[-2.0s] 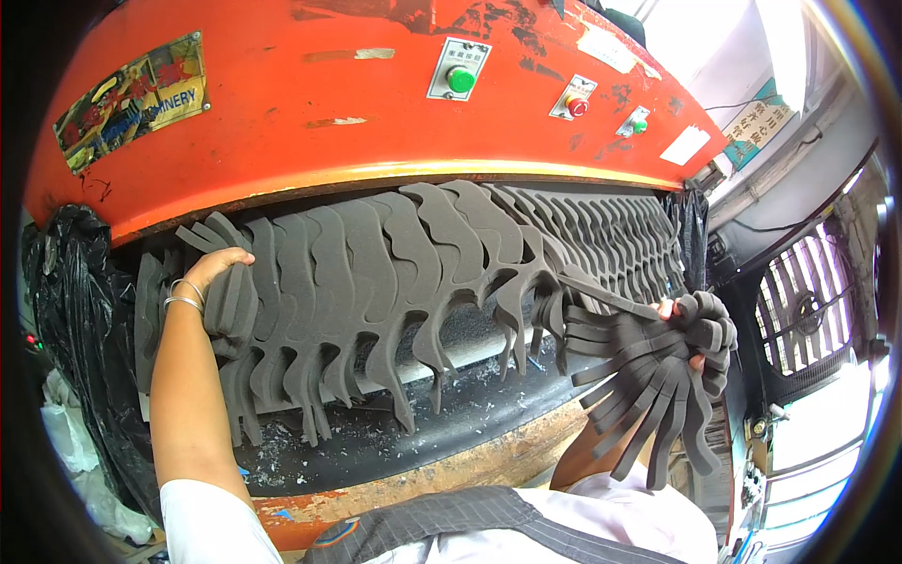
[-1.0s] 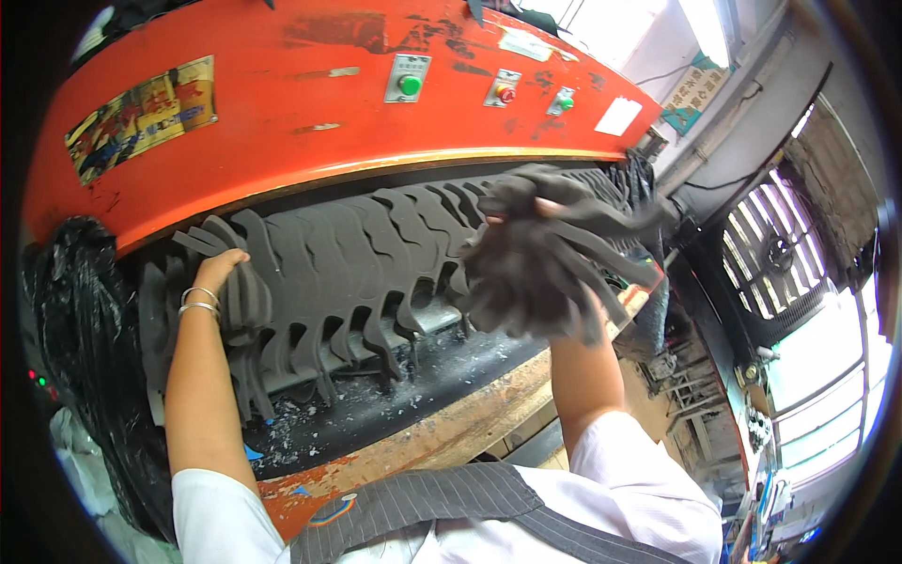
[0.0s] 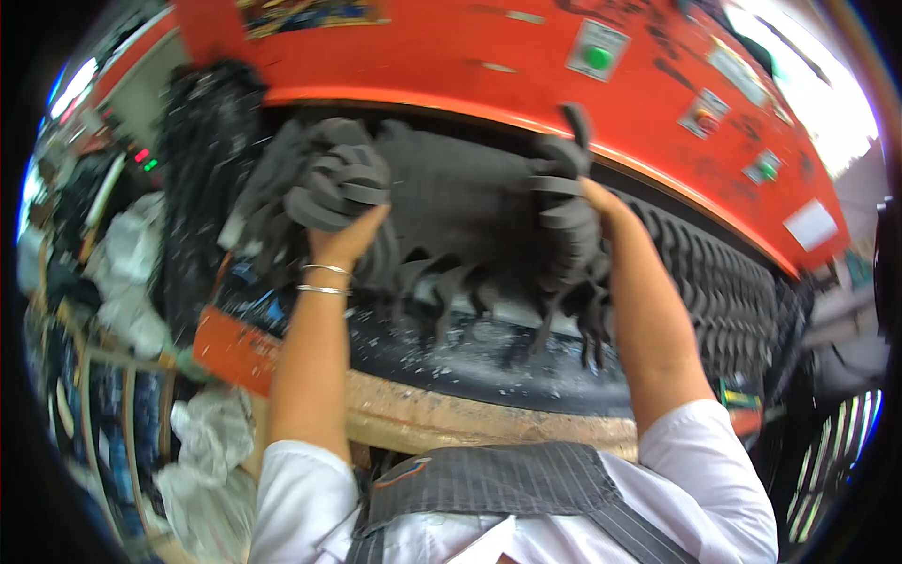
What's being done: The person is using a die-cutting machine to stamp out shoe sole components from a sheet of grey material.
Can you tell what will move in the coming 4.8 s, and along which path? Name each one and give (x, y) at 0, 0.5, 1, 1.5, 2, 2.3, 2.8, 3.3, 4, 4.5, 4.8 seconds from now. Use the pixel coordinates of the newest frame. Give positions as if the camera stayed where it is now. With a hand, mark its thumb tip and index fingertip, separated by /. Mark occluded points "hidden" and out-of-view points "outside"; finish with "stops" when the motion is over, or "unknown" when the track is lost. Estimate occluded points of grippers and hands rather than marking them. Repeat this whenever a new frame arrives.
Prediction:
bunch of grey foam cut-outs: (341, 190) (512, 380) (498, 402) (567, 392) (805, 354) (780, 365) hidden hidden hidden hidden hidden
bunch of grey foam cut-outs: (564, 204) (579, 194) (596, 236) (762, 381) (789, 463) (762, 465) (772, 390) hidden hidden hidden hidden
left hand: (388, 199)/(362, 178) (545, 408)/(539, 386) (527, 402)/(496, 377) (607, 408)/(548, 388) (816, 346)/(811, 345) (776, 366)/(764, 344) (748, 396)/(747, 395) (724, 437)/(722, 432) (498, 540)/(501, 520) (405, 479)/(413, 464) (365, 350)/(363, 340)
right hand: (559, 176)/(546, 189) (477, 201)/(472, 202) (559, 254)/(542, 246) (774, 373)/(770, 358) (799, 469)/(804, 455) (772, 466)/(774, 453) (782, 403)/(779, 391) (755, 394)/(751, 398) (546, 173)/(551, 158) (527, 199)/(544, 177) (524, 204)/(538, 188)

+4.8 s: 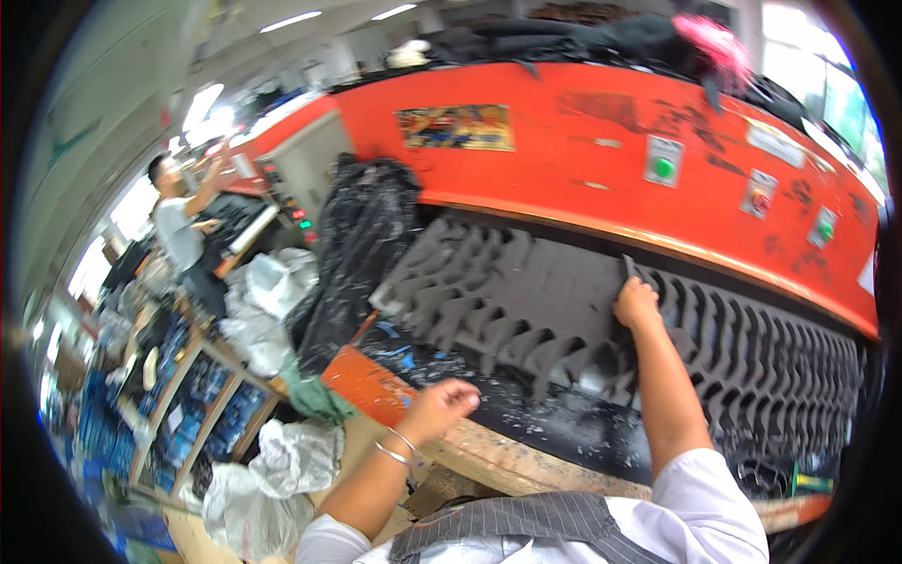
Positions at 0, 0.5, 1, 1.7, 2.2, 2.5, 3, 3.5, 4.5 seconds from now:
bunch of grey foam cut-outs: hidden (519, 248) (527, 254) (489, 263) (519, 262) (554, 282) (557, 284) (435, 297) (576, 255)
bunch of grey foam cut-outs: (627, 289) (641, 299) (642, 300) (630, 284) (600, 298) (604, 306) (654, 328) (574, 293) (615, 522)
left hand: (476, 400)/(476, 394) (527, 256)/(514, 244) (536, 258)/(525, 262) (509, 279)/(504, 267) (534, 253)/(531, 254) (564, 276)/(544, 253) (565, 282)/(554, 275) (427, 291)/(434, 271) (593, 262)/(584, 267)
right hand: (624, 302)/(637, 287) (628, 311)/(649, 291) (646, 290)/(656, 287) (627, 276)/(636, 266) (588, 270)/(592, 287) (601, 286)/(602, 291) (663, 285)/(660, 259) (564, 270)/(591, 273) (631, 509)/(660, 494)

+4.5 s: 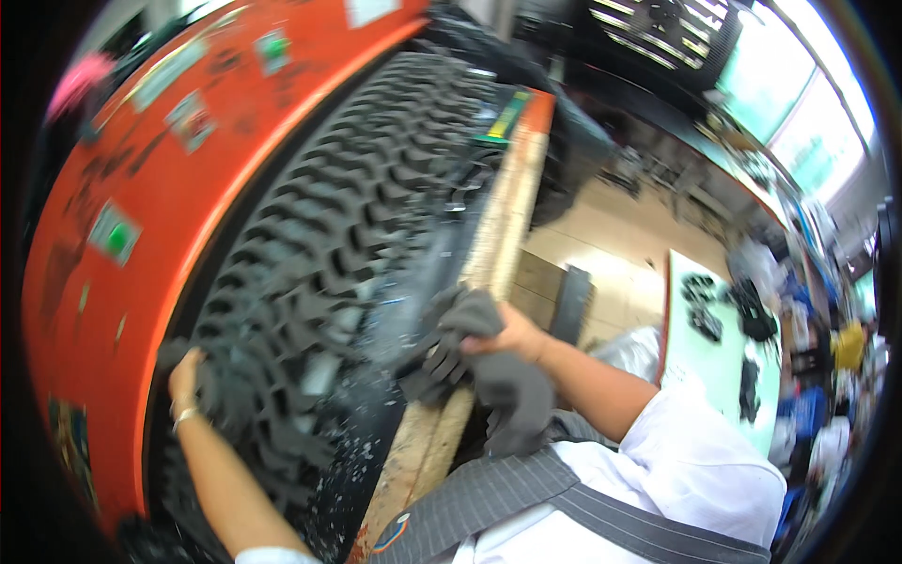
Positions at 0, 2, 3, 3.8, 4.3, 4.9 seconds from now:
bunch of grey foam cut-outs: (479, 364) (528, 42) (535, 96) hidden hidden hidden
layered grey foam sheet: (310, 268) (310, 268) (310, 268) (310, 268) (310, 268) (318, 289)
left hand: (198, 347)/(204, 356) (346, 62)/(315, 72) (528, 100)/(513, 107) (268, 241)/(267, 243) (238, 226)/(242, 243) (223, 257)/(238, 257)
right hand: (465, 353)/(452, 316) (534, 59)/(534, 48) (543, 119)/(537, 131) (436, 96)/(431, 96) (476, 177)/(462, 173) (367, 84)/(363, 100)

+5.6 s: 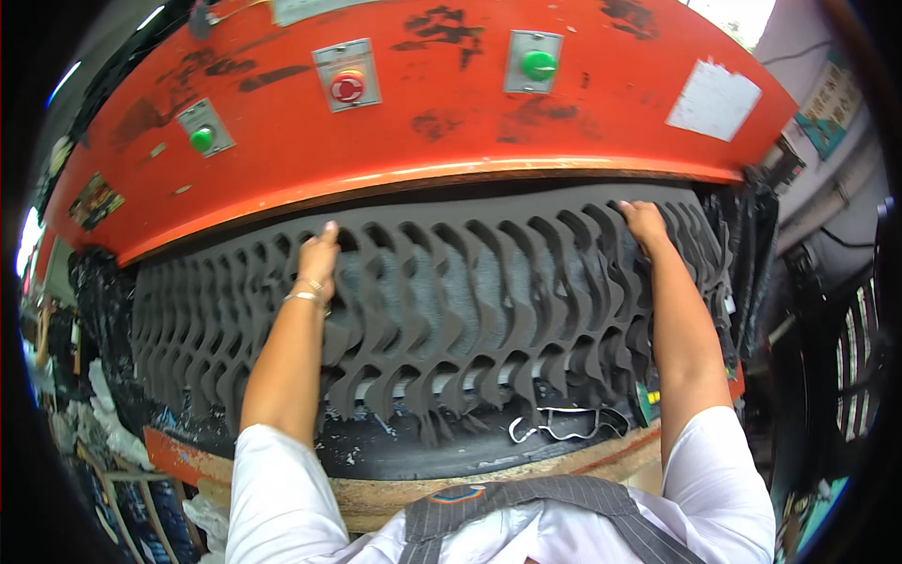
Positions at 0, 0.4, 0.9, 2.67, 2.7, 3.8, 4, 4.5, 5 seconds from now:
layered grey foam sheet: (444, 303) (473, 332) (483, 369) (470, 345) stops
curved metal cutting die: (568, 424) hidden hidden hidden hidden (391, 290) (359, 311) (401, 294) (538, 341)
white wax block: hidden hidden hidden outside outside outside outside outside (623, 291)
left hand: (334, 222)/(332, 236) (311, 319)/(316, 343) (340, 392)/(341, 407) (451, 152)/(417, 145) (452, 150)/(419, 143) (416, 345)/(410, 318) (348, 349)/(356, 330) (355, 296)/(427, 281) (548, 280)/(568, 262)
right hand: (621, 201)/(628, 213) (661, 277)/(665, 291) (664, 322)/(674, 307) (580, 447)/(588, 438) (581, 447)/(589, 438) (386, 53)/outside outside outside (688, 322)/(677, 302)

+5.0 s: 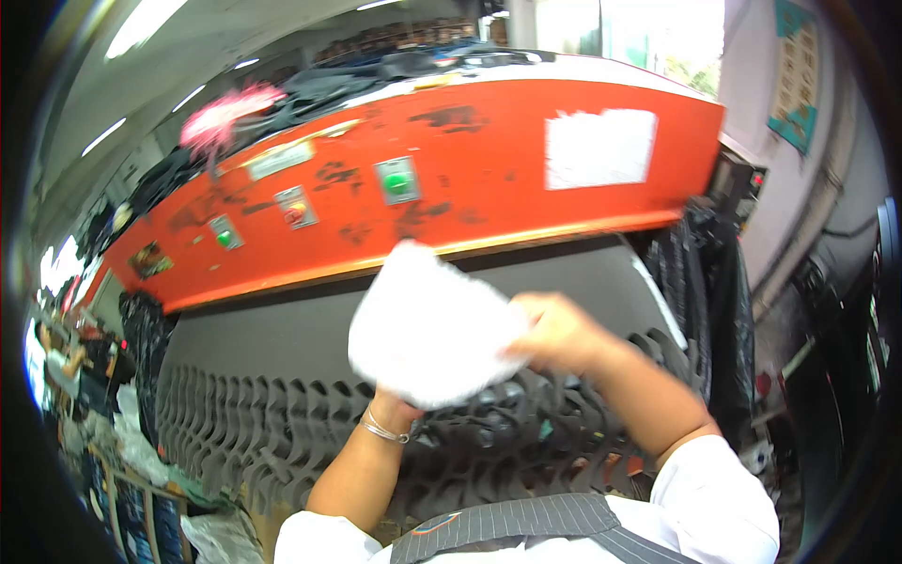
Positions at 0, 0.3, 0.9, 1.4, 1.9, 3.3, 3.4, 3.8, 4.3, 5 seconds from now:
layered grey foam sheet: (409, 402) (409, 402) (409, 402) (409, 402) (409, 402) (521, 346) (519, 334) (449, 291) stops
curved metal cutting die: (432, 382) (500, 403) (413, 388) (386, 364) (572, 298) (615, 265) (615, 265) (615, 265) hidden hidden
white wax block: (430, 327) (534, 311) (479, 240) (488, 140) (494, 66) (494, 66) (494, 66) hidden hidden hidden
orange-edged sliding press table: hidden hidden hidden hidden hidden (598, 406) (595, 384) hidden hidden (497, 366)
left hand: (401, 327)/(432, 317) (489, 365)/(537, 374) (392, 371)/(445, 373) (383, 355)/(388, 358) (585, 306)/(575, 311) (581, 323)/(582, 295) (541, 339)/(546, 312) (276, 268)/(266, 260) (233, 269)/(229, 259) (464, 410)/(464, 363)
right hand: (503, 352)/(506, 338) (580, 322)/(580, 332) (529, 247)/(534, 259) (485, 136)/(499, 123) (589, 366)/(586, 341) (646, 301)/(650, 274) (661, 287)/(666, 259) (490, 269)/(490, 243) (395, 223)/(409, 213) (501, 388)/(502, 372)

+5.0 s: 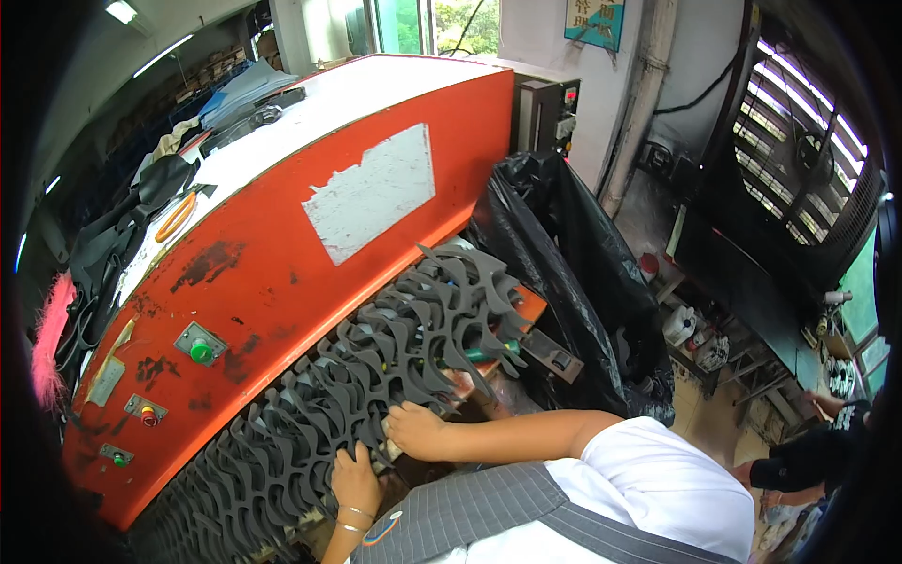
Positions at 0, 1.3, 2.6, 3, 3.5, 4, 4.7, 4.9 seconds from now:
curved metal cutting die: hidden (450, 277) (642, 326) (567, 315) (581, 356) (683, 335) (454, 305) (454, 313)
small stack of curved grey foam pieces: hidden hidden (439, 287) (441, 373) (573, 357) (572, 270) hidden hidden
orange-edged sliding press table: (388, 444) (619, 386) stops
left hand: (390, 482)/(361, 448) (437, 541)/(433, 534) (449, 304)/(449, 291) (436, 350)/(427, 335) (596, 372)/(590, 362) (578, 242)/(561, 256) (438, 348)/(415, 325) (440, 351)/(416, 325)
right hand: (406, 447)/(397, 434) (454, 305)/(463, 289) (663, 352)/(646, 337) (592, 366)/(587, 328) (595, 405)/(591, 383) (675, 369)/(681, 361) (475, 350)/(462, 316) (477, 353)/(466, 310)

